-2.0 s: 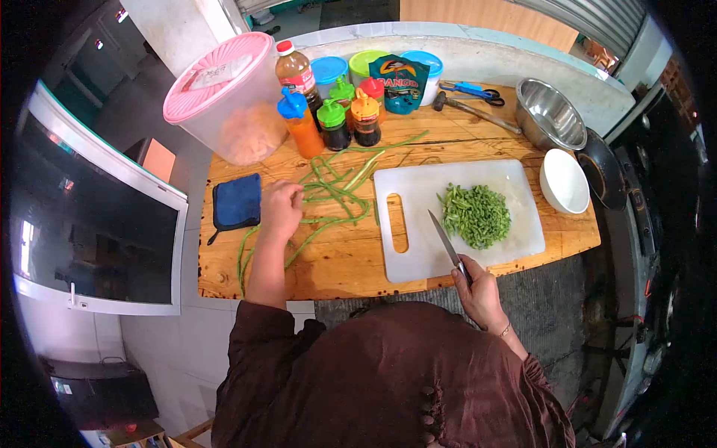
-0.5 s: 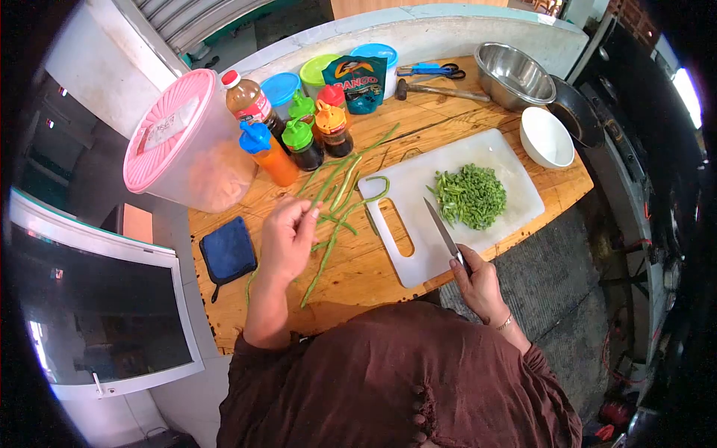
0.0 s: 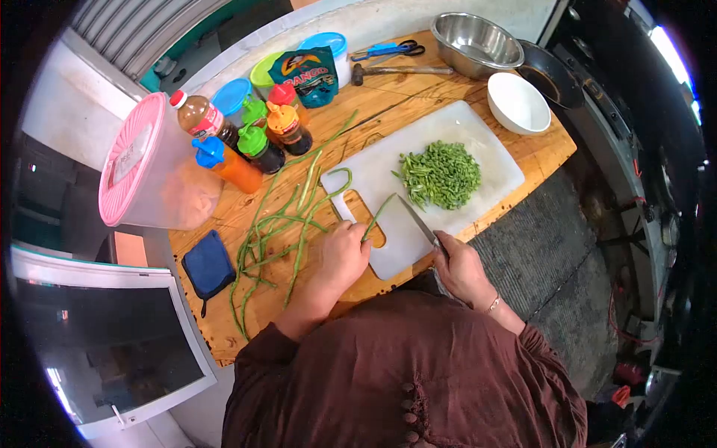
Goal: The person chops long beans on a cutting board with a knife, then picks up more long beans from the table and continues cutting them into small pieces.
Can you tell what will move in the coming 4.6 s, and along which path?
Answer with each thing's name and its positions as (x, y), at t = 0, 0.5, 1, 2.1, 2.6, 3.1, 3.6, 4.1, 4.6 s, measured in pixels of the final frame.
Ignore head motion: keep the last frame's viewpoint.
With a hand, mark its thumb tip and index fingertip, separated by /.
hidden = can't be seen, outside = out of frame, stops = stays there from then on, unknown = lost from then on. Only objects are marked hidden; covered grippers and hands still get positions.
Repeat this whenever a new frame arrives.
kitchen knife: (422, 226) (425, 229) (413, 222) (409, 220) (406, 217) (398, 204) (413, 214) (395, 205) (409, 209)
single long green bean: (369, 231) (391, 205) (394, 256) (404, 257) (404, 259) (401, 275) (399, 255) (396, 277) (397, 260)
left hand: (370, 242)/(365, 228) (386, 216)/(386, 206) (395, 212)/(394, 201) (399, 212)/(394, 203) (399, 213)/(394, 207) stops
right hand: (438, 251)/(438, 234) (440, 253)/(439, 233) (427, 263)/(426, 228) (426, 266)/(423, 227) (424, 262)/(420, 225) (413, 259)/(412, 212) (429, 254)/(424, 219) (412, 249)/(408, 212) (425, 250)/(420, 214)

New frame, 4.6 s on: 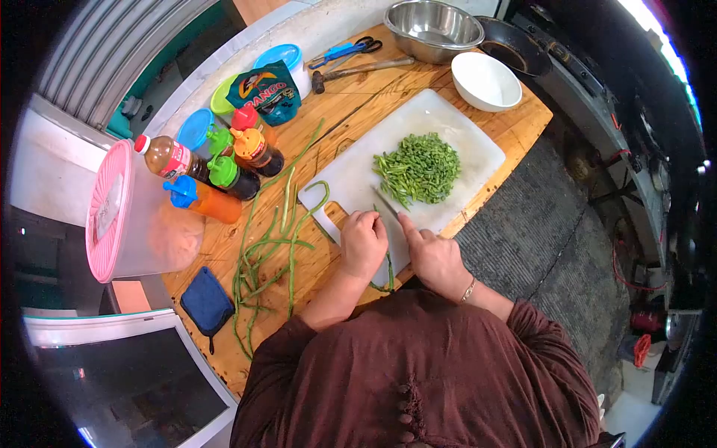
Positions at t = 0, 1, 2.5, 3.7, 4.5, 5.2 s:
kitchen knife: (392, 211) (394, 231) (392, 217) (399, 207) (377, 207) (391, 219)
single long green bean: (390, 264) (392, 253) (384, 247) (383, 246) (387, 264) (393, 263)
right hand: (416, 249)/(404, 214) (420, 270)/(408, 234) (419, 256)/(406, 221) (420, 244)/(413, 212) (400, 251)/(391, 212) (416, 262)/(404, 225)

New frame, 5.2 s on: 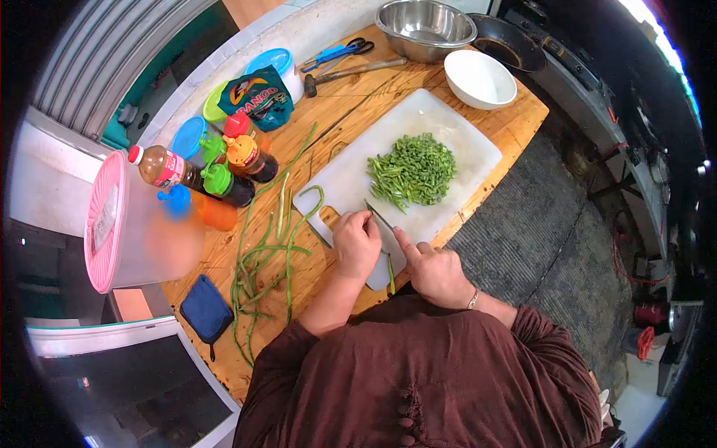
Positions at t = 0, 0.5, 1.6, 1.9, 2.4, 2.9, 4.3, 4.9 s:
kitchen knife: (387, 223) (372, 213) (379, 226) (387, 233) (387, 230) (389, 229) (428, 228) (417, 232)
single long green bean: (390, 267) (371, 219) (373, 217) (387, 241) (404, 243) (396, 243) (360, 249) (375, 221)
left hand: (371, 219)/(369, 216) (370, 226)/(368, 220) (373, 224)/(372, 223) (373, 223)/(370, 223) (372, 224)/(369, 223) (371, 220)/(369, 220) (356, 240)/(348, 224) (377, 219)/(373, 219)
right hand: (413, 265)/(400, 229) (397, 257)/(385, 221) (403, 261)/(391, 225) (414, 272)/(400, 237) (416, 265)/(401, 233) (416, 263)/(404, 232) (455, 251)/(440, 222) (444, 254)/(430, 226)

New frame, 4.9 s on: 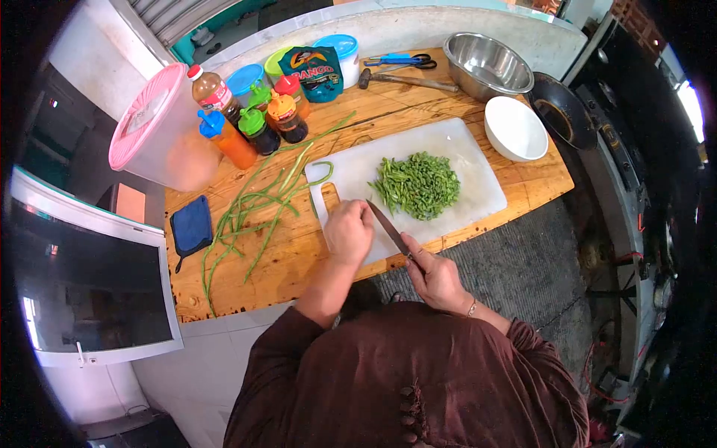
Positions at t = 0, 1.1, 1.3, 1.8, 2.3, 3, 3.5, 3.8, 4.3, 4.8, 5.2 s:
kitchen knife: (393, 234) (381, 221) (383, 222) (389, 227) (388, 228) (391, 236) (398, 225) (406, 226) (385, 234) (377, 223) (394, 218)
single long green bean: (364, 211) (379, 231) (380, 231) (384, 236) (386, 238) (385, 240) (377, 222) stops
left hand: (366, 209)/(363, 208) (380, 231)/(375, 217) (382, 231)/(377, 223) (377, 232)/(373, 215) (378, 232)/(375, 218) (375, 224)/(372, 219) (375, 234)/(373, 228) stops
right hand: (409, 264)/(406, 233) (395, 265)/(394, 228) (398, 266)/(395, 230) (409, 264)/(399, 231) (407, 263)/(401, 230) (413, 275)/(404, 242) (418, 251)/(408, 222) (423, 254)/(415, 223) (400, 282)/(399, 243) (397, 265)/(390, 229) (414, 257)/(407, 224)

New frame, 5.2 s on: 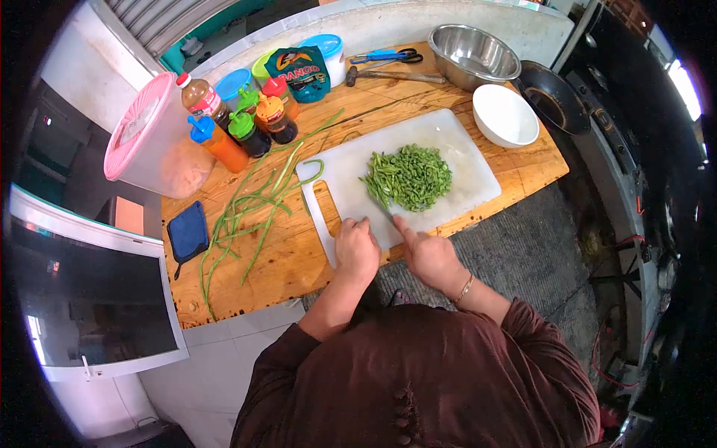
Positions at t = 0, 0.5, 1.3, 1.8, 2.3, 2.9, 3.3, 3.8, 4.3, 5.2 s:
kitchen knife: (387, 211) (381, 220) (383, 226) (378, 222) (381, 231) (391, 224) (378, 227) (381, 227) (377, 228) (369, 225)
left hand: (368, 231)/(367, 223) (368, 215)/(367, 211) (368, 219)/(366, 220) (368, 229)/(366, 222) (367, 229)/(365, 228) (369, 229)/(365, 224) (368, 224)/(366, 222) (364, 226)/(363, 224) stops
right hand: (409, 249)/(400, 216) (402, 257)/(394, 222) (405, 264)/(396, 229) (399, 258)/(391, 225) (405, 270)/(394, 236) (406, 255)/(401, 221) (401, 266)/(392, 232) (407, 260)/(395, 227) (403, 264)/(391, 231) (396, 261)/(383, 229)

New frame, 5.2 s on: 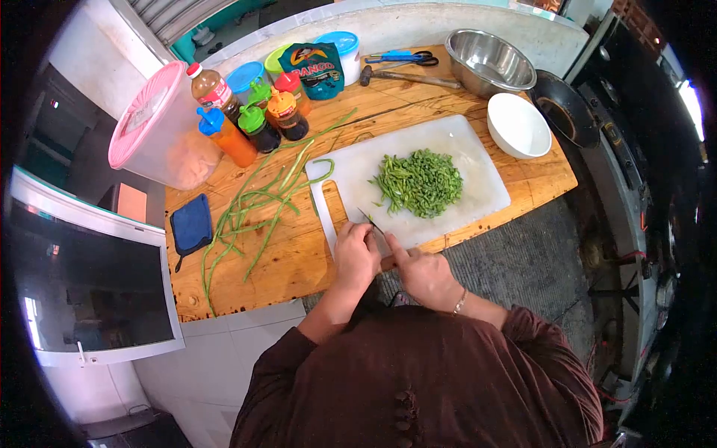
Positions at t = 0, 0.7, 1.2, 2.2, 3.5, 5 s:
kitchen knife: (378, 230) (405, 225) (394, 228) (405, 217) (404, 219) (411, 216)
left hand: (370, 233)/(369, 229) (374, 223)/(372, 221) (379, 220)/(378, 219) (378, 226)/(375, 226) (378, 228)/(377, 228) (376, 216)/(378, 204)
right hand: (403, 267)/(392, 234) (423, 259)/(417, 226) (413, 268)/(405, 232) (423, 253)/(416, 221) (420, 254)/(415, 219) (427, 247)/(422, 212)

